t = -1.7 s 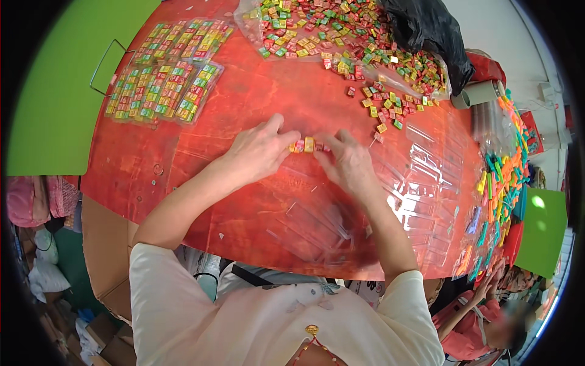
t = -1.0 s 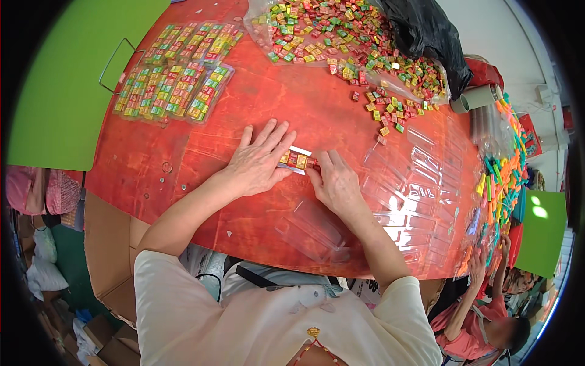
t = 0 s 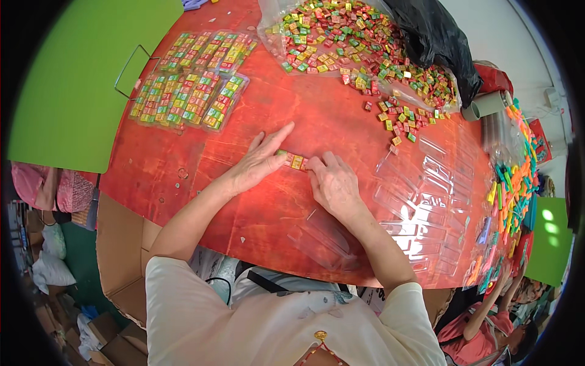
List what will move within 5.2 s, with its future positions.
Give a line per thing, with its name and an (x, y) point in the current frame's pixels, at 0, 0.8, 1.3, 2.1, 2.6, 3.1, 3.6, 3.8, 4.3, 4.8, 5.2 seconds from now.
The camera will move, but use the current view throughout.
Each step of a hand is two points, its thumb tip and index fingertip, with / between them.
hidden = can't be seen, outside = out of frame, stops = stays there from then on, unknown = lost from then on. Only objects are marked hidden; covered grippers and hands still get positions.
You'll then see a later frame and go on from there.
clear plastic tray: (293, 161) (305, 121) (236, 57) stops
clear plastic tray: (331, 228) (331, 228) (331, 228) (331, 228) (335, 198) (322, 134) (311, 144) (311, 144) (311, 144) (314, 157) (310, 163)
clear plastic tray: (322, 240) (322, 240) (322, 240) (322, 240) (331, 222) (326, 156) (323, 170) stops
clear plastic tray: (313, 252) (313, 252) (313, 252) (313, 252) (324, 242) (323, 178) (325, 191) stops
left hand: (284, 154)/(289, 124) (288, 134)/(300, 109) (221, 50)/(217, 46) (308, 182)/(332, 151) (322, 234)/(335, 200) (326, 165)/(315, 129) (324, 70)/(317, 55) (335, 95)/(340, 82) (316, 132)/(325, 120) (295, 161)/(298, 148) (287, 118)/(293, 103)
right hand: (311, 172)/(314, 167) (357, 148)/(357, 141) (363, 162)/(365, 156) (383, 216)/(386, 205) (335, 224)/(341, 208) (353, 121)/(359, 107) (358, 71)/(362, 64) (346, 96)/(345, 84) (346, 131)/(344, 117) (334, 158)/(334, 146) (324, 137)/(324, 123)

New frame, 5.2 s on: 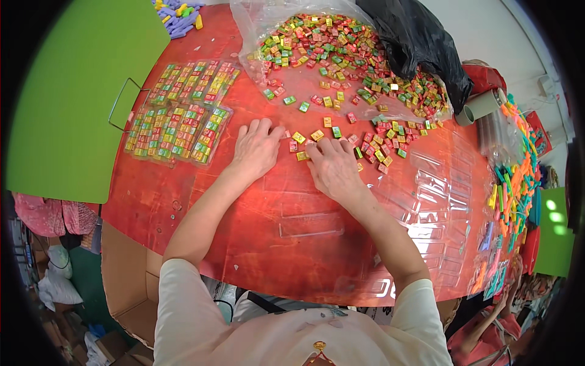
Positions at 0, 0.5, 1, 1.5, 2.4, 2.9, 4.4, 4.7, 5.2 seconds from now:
yellow wrapped cube: (302, 156) (303, 168) (303, 168) (303, 168) (303, 168) (302, 169) hidden (273, 161) (272, 162)
yellow wrapped cube: (299, 137) (299, 137) (299, 137) (277, 147) (280, 155) (280, 157) hidden (284, 154) (283, 160)
left hand: (275, 144)/(280, 129) (275, 155)/(269, 150) (272, 159)/(269, 147) (269, 158)/(264, 145) (276, 166)/(275, 150) (276, 168)/(275, 152) (286, 161)/(288, 137) (267, 172)/(265, 145) (265, 173)/(264, 146)
right hand: (312, 161)/(311, 147) (311, 160)/(317, 152) (306, 142)/(310, 135) (284, 141)/(287, 137) (316, 151)/(320, 146) (308, 160)/(314, 151) (307, 153)/(305, 141) (290, 160)/(290, 147) (287, 171)/(292, 159)

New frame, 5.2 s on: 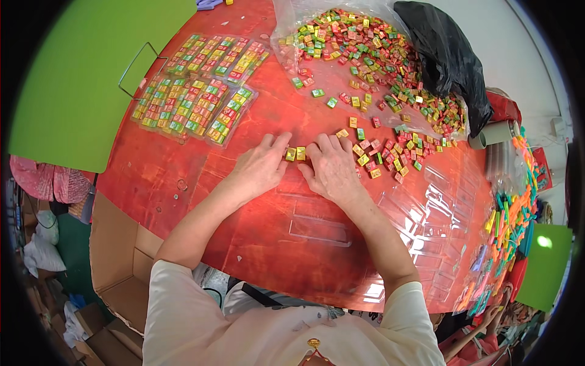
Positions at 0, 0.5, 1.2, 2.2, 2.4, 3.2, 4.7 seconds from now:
yellow wrapped cube: (291, 154) (296, 154) (296, 153) hidden hidden (291, 153) (291, 183)
yellow wrapped cube: (301, 154) (302, 152) (302, 152) hidden hidden (299, 151) (300, 185)
red wrapped cube: (324, 148) (323, 150) (313, 150) hidden hidden (307, 146) (310, 186)
left hand: (281, 164)/(283, 136) (290, 165)/(289, 147) (291, 161)/(290, 147) (317, 153)/(315, 140) (315, 154)/(312, 141) (286, 165)/(287, 133) (288, 206)/(290, 168)
right hand: (304, 166)/(311, 154) (319, 158)/(320, 135) (337, 156)/(340, 140) (334, 143)/(332, 131) (342, 136)/(344, 126) (333, 142)/(333, 137) (337, 193)/(337, 181)

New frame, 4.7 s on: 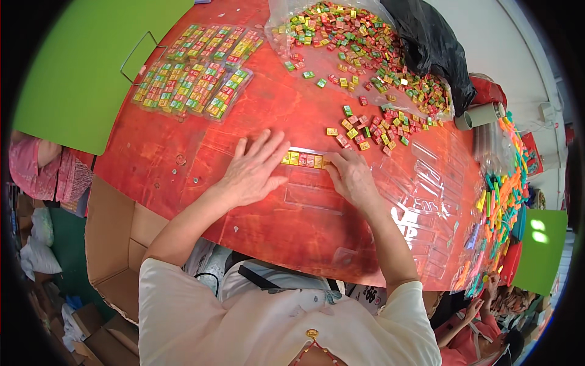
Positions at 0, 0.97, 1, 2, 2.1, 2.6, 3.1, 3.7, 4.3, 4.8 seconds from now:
clear plastic tray: (304, 159) (262, 106) (263, 104) (258, 113) stops
left hand: (283, 179)/(283, 143) (268, 127)/(271, 106) (265, 124)/(267, 103) (313, 152)/(311, 143) (312, 155)/(312, 140) (315, 155)/(320, 141) (323, 157)/(322, 146) (336, 125)/(338, 117) (306, 150)/(296, 140) (330, 110)/(331, 103)
right hand: (329, 166)/(329, 155) (330, 156)/(327, 141) (332, 156)/(329, 141) (340, 156)/(344, 148) (342, 149)/(345, 142) (352, 158)/(351, 147) (346, 162)/(348, 152) (356, 158)/(354, 144) (365, 151)/(365, 141) (357, 164)/(357, 153)

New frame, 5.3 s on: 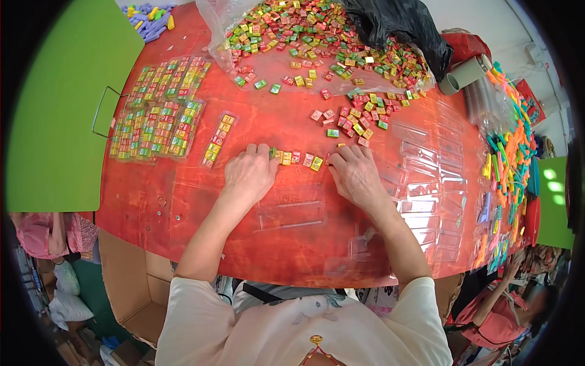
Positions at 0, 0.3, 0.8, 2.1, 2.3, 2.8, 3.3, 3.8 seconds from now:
clear plastic tray: (290, 195) (290, 195) (290, 195) (291, 195) (288, 197) (284, 193) (286, 174) (227, 134)
green wrapped cube: (271, 153) hidden hidden (265, 199) (264, 198) (261, 197) hidden hidden
left hand: (273, 160)/(259, 155) (274, 169)/(270, 143) (276, 169)/(283, 147) (262, 204)/(266, 185) (263, 205)/(265, 188) (257, 184)/(258, 161) (282, 188)/(285, 158) (236, 148)/(225, 124)
right hand: (333, 167)/(336, 163) (331, 172)/(333, 155) (317, 169)/(316, 154) (323, 194)/(321, 183) (308, 199)/(299, 184) (309, 189)/(304, 173) (304, 166)/(303, 161) (318, 167)/(314, 149)

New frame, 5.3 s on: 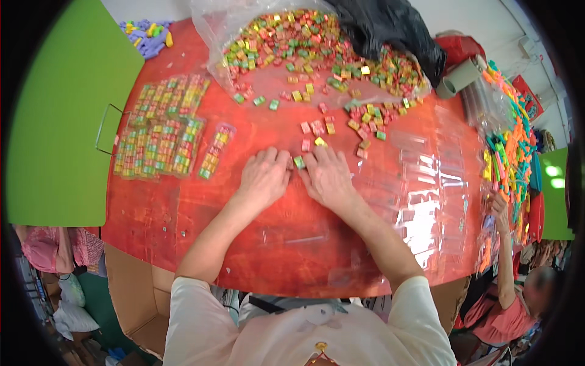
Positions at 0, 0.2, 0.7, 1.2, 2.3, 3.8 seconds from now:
left hand: (286, 171)/(282, 163) (285, 154)/(283, 134) (268, 68)/(261, 52) (293, 37)/(291, 35) (282, 173)/(289, 146) (251, 202)/(250, 184)
right hand: (304, 173)/(308, 164) (305, 167)/(309, 155) (315, 77)/(319, 57) (304, 42)/(306, 38) (306, 180)/(300, 155) (288, 218)/(283, 203)

